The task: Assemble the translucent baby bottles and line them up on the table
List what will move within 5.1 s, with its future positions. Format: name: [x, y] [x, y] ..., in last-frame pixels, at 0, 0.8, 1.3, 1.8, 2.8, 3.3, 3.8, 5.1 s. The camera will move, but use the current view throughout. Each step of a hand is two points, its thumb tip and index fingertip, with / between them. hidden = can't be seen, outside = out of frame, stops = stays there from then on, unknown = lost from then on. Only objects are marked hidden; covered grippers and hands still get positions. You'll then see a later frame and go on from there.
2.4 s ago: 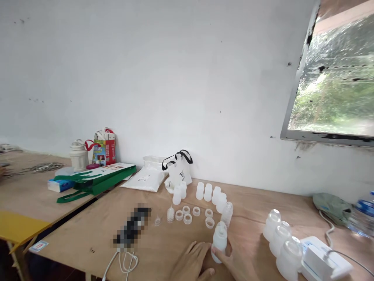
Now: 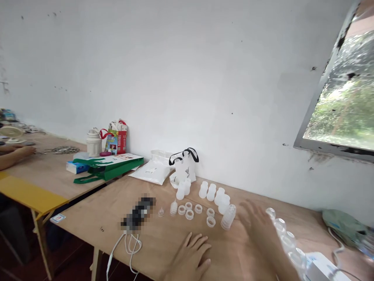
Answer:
left hand: [211, 263]/[214, 247] [197, 246]/[200, 234] [180, 224]/[182, 208] [176, 219]/[178, 204] [178, 211]/[181, 201] unknown
right hand: [241, 214]/[238, 206] [203, 256]/[201, 240] stops

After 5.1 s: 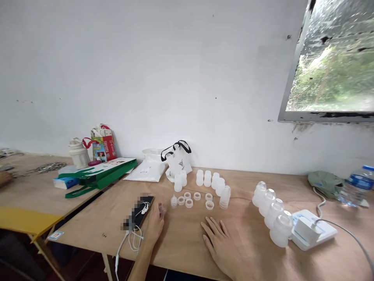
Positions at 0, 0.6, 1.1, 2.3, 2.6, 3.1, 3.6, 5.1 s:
left hand: [163, 209]/[164, 205] [180, 216]/[186, 214] [178, 210]/[182, 210] [181, 215]/[184, 219] stops
right hand: [205, 236]/[201, 223] [205, 238]/[201, 225] [206, 238]/[201, 225] [180, 183]/[179, 176] [179, 184]/[180, 180] [177, 182]/[174, 176] [172, 189]/[172, 184] [188, 183]/[191, 175]

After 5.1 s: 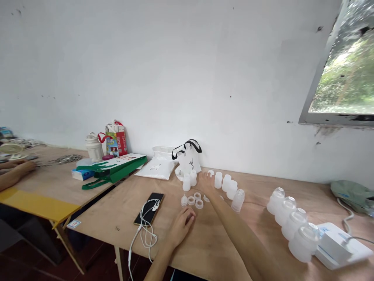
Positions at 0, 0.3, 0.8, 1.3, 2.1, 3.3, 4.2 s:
translucent bottle body: [218, 180] [218, 180] [219, 178] [220, 179] [220, 185] [210, 226] [212, 228]
translucent bottle body: [210, 176] [210, 176] [210, 176] [209, 179] [210, 180] [212, 215] [214, 215]
left hand: [193, 216]/[196, 220] [194, 216]/[196, 220] [193, 216]/[196, 220] [193, 217]/[196, 219] [193, 216]/[196, 220] [195, 215]/[194, 215] [195, 213]/[197, 210]
right hand: [198, 183]/[201, 175] [203, 179]/[207, 172] [206, 178]/[210, 174] [209, 180]/[212, 177] [211, 183]/[214, 180] [212, 216]/[213, 220] [216, 218]/[216, 223]

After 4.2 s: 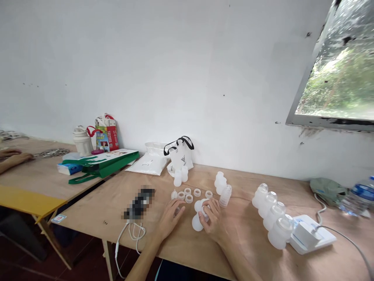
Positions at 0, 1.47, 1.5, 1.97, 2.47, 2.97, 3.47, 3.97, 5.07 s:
translucent bottle body: [198, 220] [203, 221] [203, 222] [206, 222] [204, 221] [202, 221] [197, 221] stops
translucent bottle body: [199, 208] [206, 208] [206, 208] [209, 207] [206, 206] [203, 206] [196, 204] stops
white screw ring: [188, 191] [190, 193] [190, 194] [192, 206] [189, 210] [191, 209] [190, 209] [186, 210] [186, 210]
left hand: [183, 207]/[186, 204] [192, 203]/[196, 198] [192, 204]/[196, 199] [191, 214]/[197, 213] [190, 221]/[195, 216] [192, 218]/[198, 215] [186, 220]/[196, 211] [185, 205]/[178, 194] [181, 205]/[181, 201]
right hand: [203, 211]/[203, 216] [201, 215]/[199, 213] [201, 215]/[199, 213] [203, 215]/[201, 213] [203, 216]/[205, 212] [206, 213]/[205, 204] [214, 199]/[210, 192] [212, 203]/[208, 193] [233, 199]/[233, 188]

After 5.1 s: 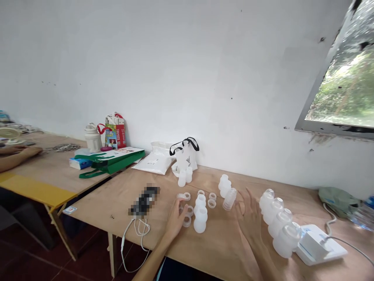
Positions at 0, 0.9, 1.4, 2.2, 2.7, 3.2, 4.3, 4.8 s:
clear dome bottle cap: hidden hidden hidden hidden hidden [232, 195] [220, 211] [220, 224]
right hand: [238, 203]/[238, 191] [232, 194]/[233, 187] [228, 192]/[227, 187] [228, 195]/[227, 187] [228, 196]/[227, 188] [230, 196]/[231, 188] [216, 214]/[218, 206] [215, 225]/[217, 219]

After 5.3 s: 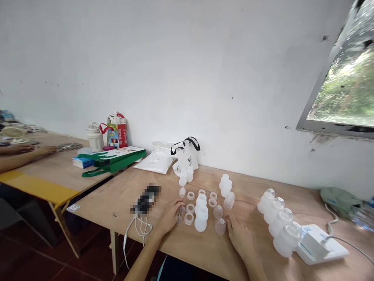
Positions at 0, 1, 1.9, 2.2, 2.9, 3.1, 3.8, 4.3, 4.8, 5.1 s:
white screw ring: [189, 219] [189, 219] [189, 219] [189, 219] [189, 219] [189, 219] [189, 219] [192, 218] [195, 208] [197, 224]
clear silicone nipple: [181, 220] [181, 220] [181, 220] [181, 220] [181, 220] [181, 220] [181, 220] [185, 219] [191, 216] [195, 226]
clear dome bottle cap: [220, 226] [220, 226] [216, 220] stops
left hand: [177, 212]/[186, 206] [177, 211]/[186, 206] [177, 211]/[187, 207] [177, 212]/[187, 207] [177, 211]/[187, 206] [179, 211]/[188, 205] [189, 211]/[185, 213] [190, 224]/[190, 225] [199, 215]/[194, 217] [204, 224]/[200, 226]
right hand: [232, 226]/[226, 221] [232, 226]/[223, 203] [220, 227]/[220, 235] [228, 227]/[226, 235] [224, 224]/[224, 233] [224, 224]/[223, 233] [223, 224]/[223, 233] [224, 219]/[226, 230] [200, 233]/[198, 232] [199, 234]/[199, 231]

